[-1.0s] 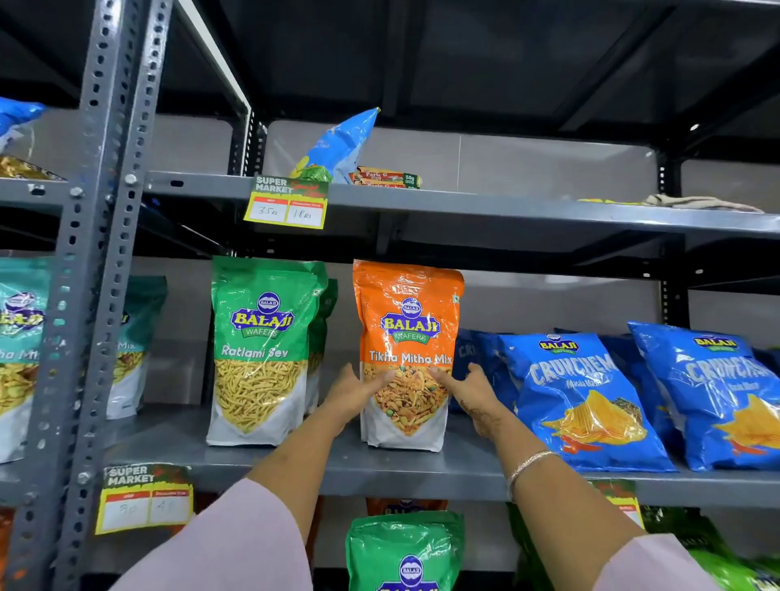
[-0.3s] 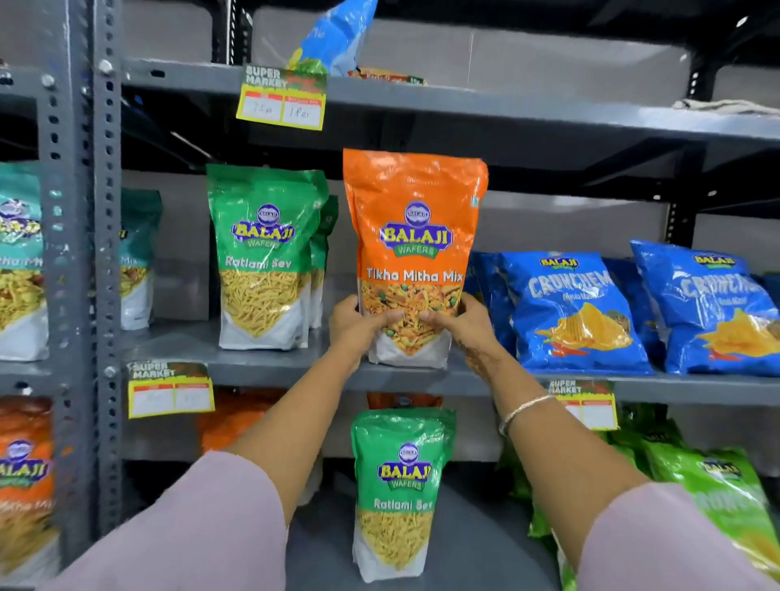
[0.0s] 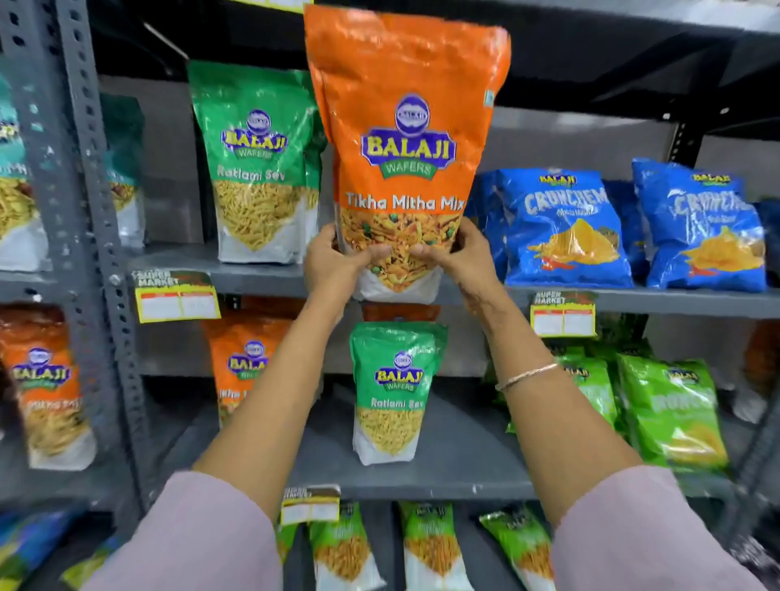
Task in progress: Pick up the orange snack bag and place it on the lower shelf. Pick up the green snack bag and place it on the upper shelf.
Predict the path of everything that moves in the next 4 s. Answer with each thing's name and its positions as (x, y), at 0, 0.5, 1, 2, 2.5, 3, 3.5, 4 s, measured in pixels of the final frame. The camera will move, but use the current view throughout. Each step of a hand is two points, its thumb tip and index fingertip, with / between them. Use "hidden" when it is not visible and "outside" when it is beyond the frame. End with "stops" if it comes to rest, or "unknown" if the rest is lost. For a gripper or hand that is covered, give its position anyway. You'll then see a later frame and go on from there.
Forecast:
orange Tikha Mitha Mix snack bag: (405, 158) (370, 314) (448, 399) (485, 382) stops
green Ratlami Sev snack bag: (394, 390) (394, 390) (394, 390) (394, 390) (394, 390) (389, 382) (373, 390) (363, 316)
left hand: (390, 243)/(359, 231) (369, 393)/(335, 376) (438, 458)/(408, 436) (478, 433)/(452, 417) (390, 448)/(370, 462) (380, 432)/(359, 419) (360, 442)/(342, 425) (355, 377)/(331, 366)
right hand: (411, 251)/(433, 226) (392, 398)/(404, 353) (449, 467)/(463, 433) (490, 436)/(498, 419) (412, 440)/(435, 431) (396, 437)/(411, 413) (383, 446)/(398, 411) (383, 380)/(392, 353)

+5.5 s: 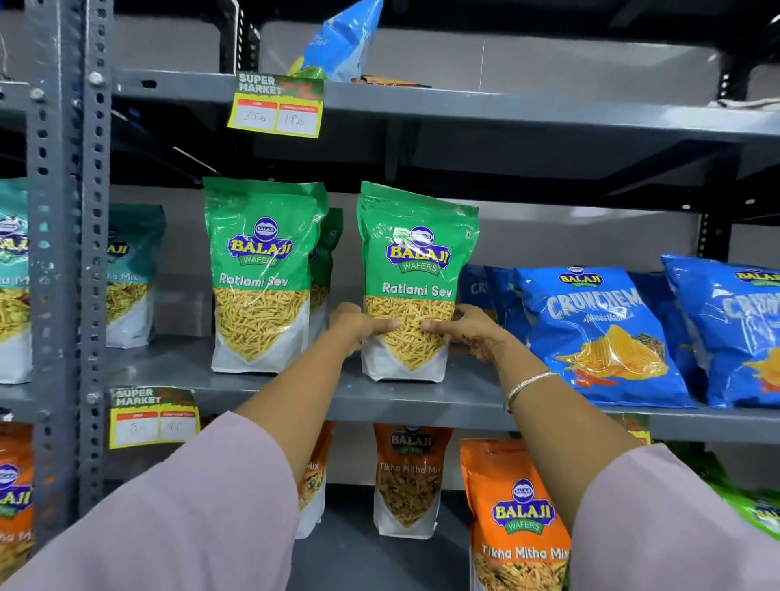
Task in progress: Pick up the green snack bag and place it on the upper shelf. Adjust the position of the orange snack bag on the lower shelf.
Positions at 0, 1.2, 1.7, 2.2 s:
orange Tikha Mitha Mix snack bag: (520, 526) (517, 518) (458, 509) (404, 514)
green Ratlami Sev snack bag: (413, 283) (410, 338) stops
left hand: (402, 322)/(367, 317) outside/(487, 561) (447, 568)/(426, 550) (386, 568)/(368, 551)
right hand: (420, 325)/(431, 316) (528, 590)/(539, 558) (457, 564)/(481, 536) (397, 570)/(423, 542)

